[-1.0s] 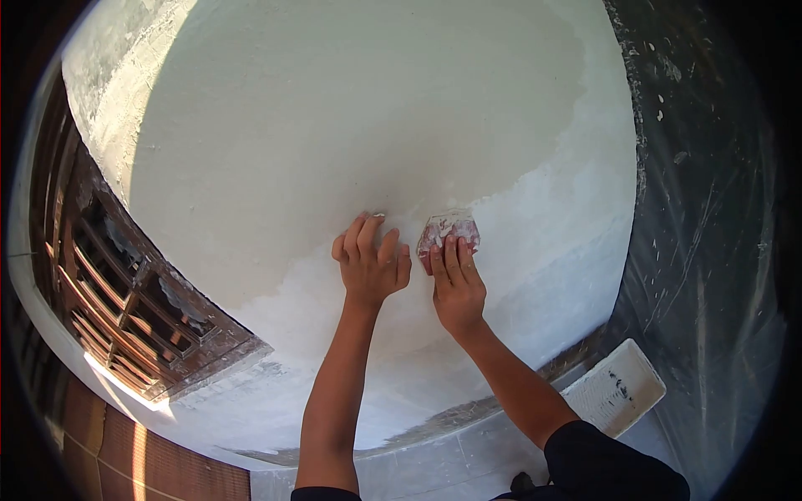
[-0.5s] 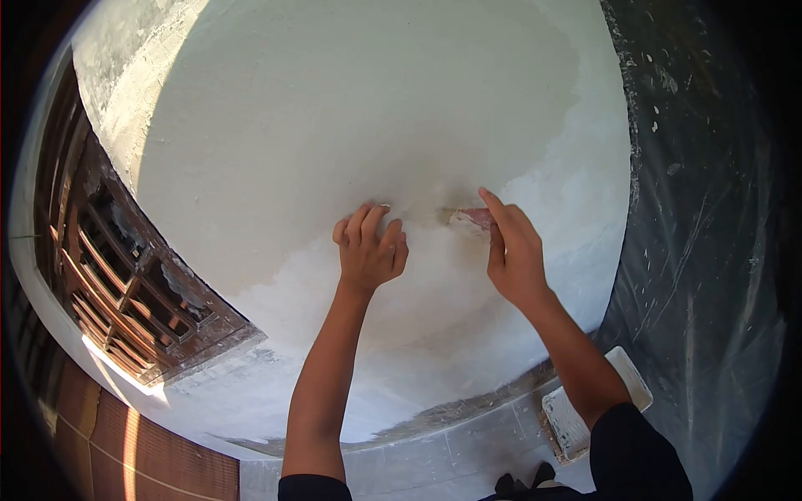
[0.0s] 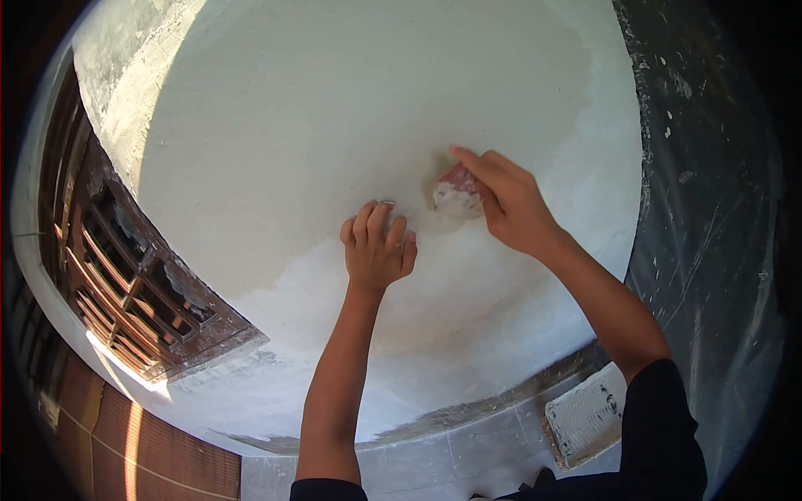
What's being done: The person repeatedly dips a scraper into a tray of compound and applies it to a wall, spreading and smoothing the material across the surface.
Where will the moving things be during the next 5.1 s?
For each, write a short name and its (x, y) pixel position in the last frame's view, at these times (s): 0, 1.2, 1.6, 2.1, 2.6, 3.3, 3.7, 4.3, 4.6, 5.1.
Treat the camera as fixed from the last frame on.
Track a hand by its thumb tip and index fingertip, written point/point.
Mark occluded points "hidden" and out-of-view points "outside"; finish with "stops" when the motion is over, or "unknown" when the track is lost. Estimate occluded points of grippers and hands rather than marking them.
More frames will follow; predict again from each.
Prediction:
red plaster-covered scraper: (459, 192) (463, 205) (471, 215) (457, 229) (490, 218) (457, 223) (479, 219) (465, 221) (460, 219) (499, 225)
right hand: (488, 190)/(455, 150) (491, 209)/(495, 166) (492, 221)/(509, 187) (479, 236)/(487, 199) (509, 225)/(532, 194) (480, 228)/(494, 195) (498, 222)/(514, 191) (489, 227)/(501, 194) (500, 225)/(514, 194) (515, 229)/(533, 202)

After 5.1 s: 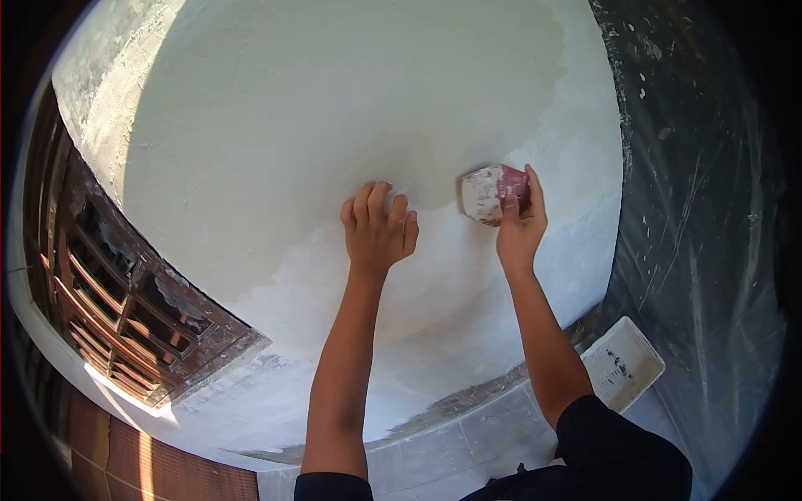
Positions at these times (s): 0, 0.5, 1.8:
red plaster-covered scraper: (493, 193) (526, 231) (639, 355)
left hand: (406, 210)/(400, 196) (443, 235)/(444, 219) (586, 379)/(592, 370)
right hand: (509, 195)/(522, 167) (542, 229)/(547, 207) (649, 356)/(649, 346)

